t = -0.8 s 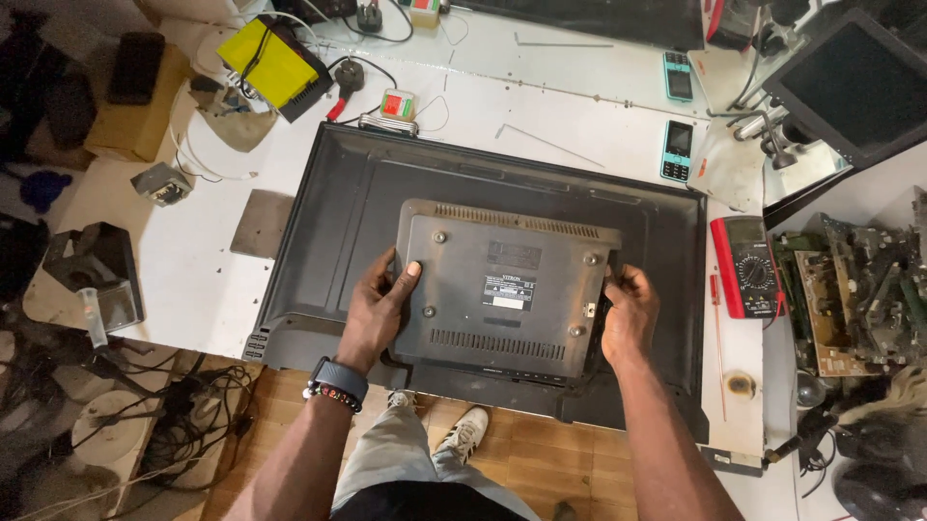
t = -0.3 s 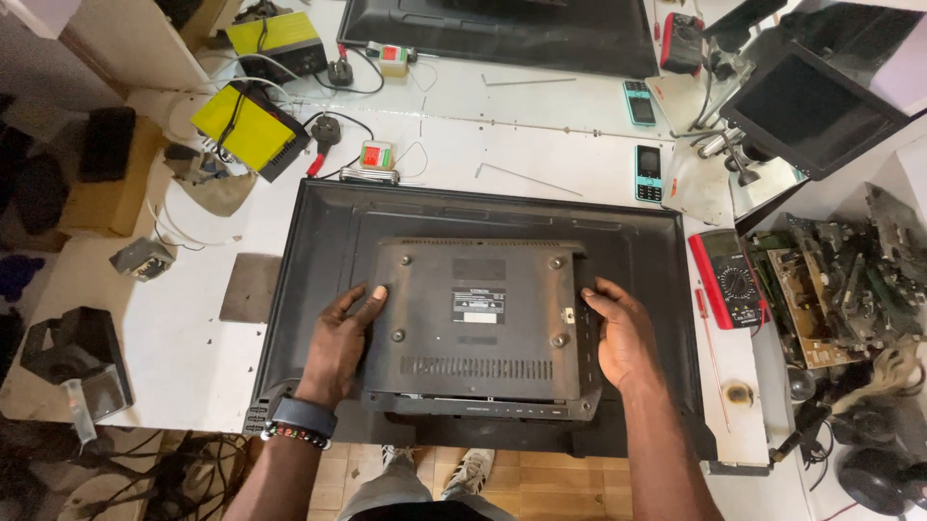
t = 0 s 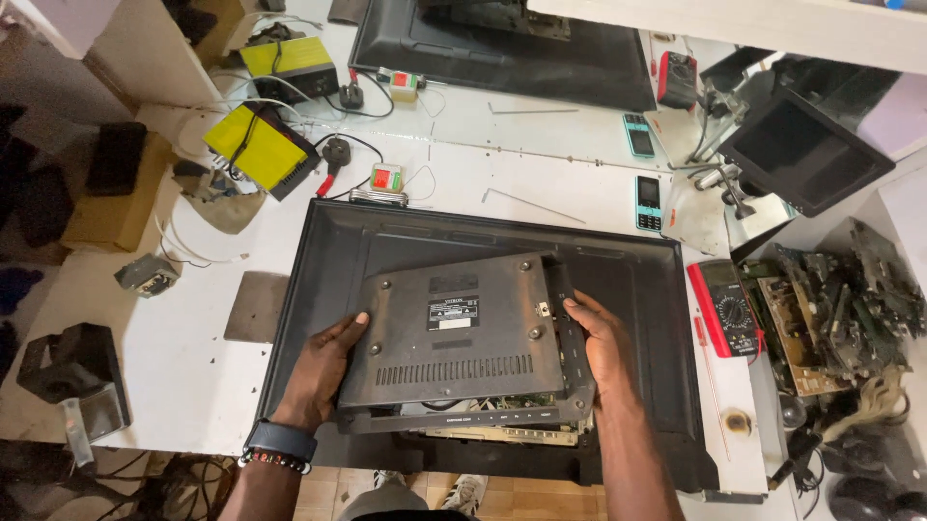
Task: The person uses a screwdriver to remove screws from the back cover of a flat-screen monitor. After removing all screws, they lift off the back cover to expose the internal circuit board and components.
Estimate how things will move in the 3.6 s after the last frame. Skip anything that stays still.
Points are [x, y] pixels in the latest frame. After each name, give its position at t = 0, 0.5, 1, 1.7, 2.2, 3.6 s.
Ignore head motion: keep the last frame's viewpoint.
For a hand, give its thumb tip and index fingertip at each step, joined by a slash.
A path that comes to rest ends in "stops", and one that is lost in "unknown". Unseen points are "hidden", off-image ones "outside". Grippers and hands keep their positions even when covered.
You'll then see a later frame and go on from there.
dark gray vented monitor back cover: [463, 342] [437, 338] [385, 352] [240, 259] [233, 270] [224, 253]
left hand: [375, 309]/[368, 310] [316, 363]/[302, 307] [272, 365]/[269, 318] [181, 313]/[181, 311] [199, 344]/[202, 334] [289, 344]/[275, 371]
right hand: [570, 306]/[570, 294] [556, 317]/[550, 297] [506, 316]/[506, 300] [518, 320]/[506, 315] [585, 383]/[568, 374] [571, 363]/[564, 364]

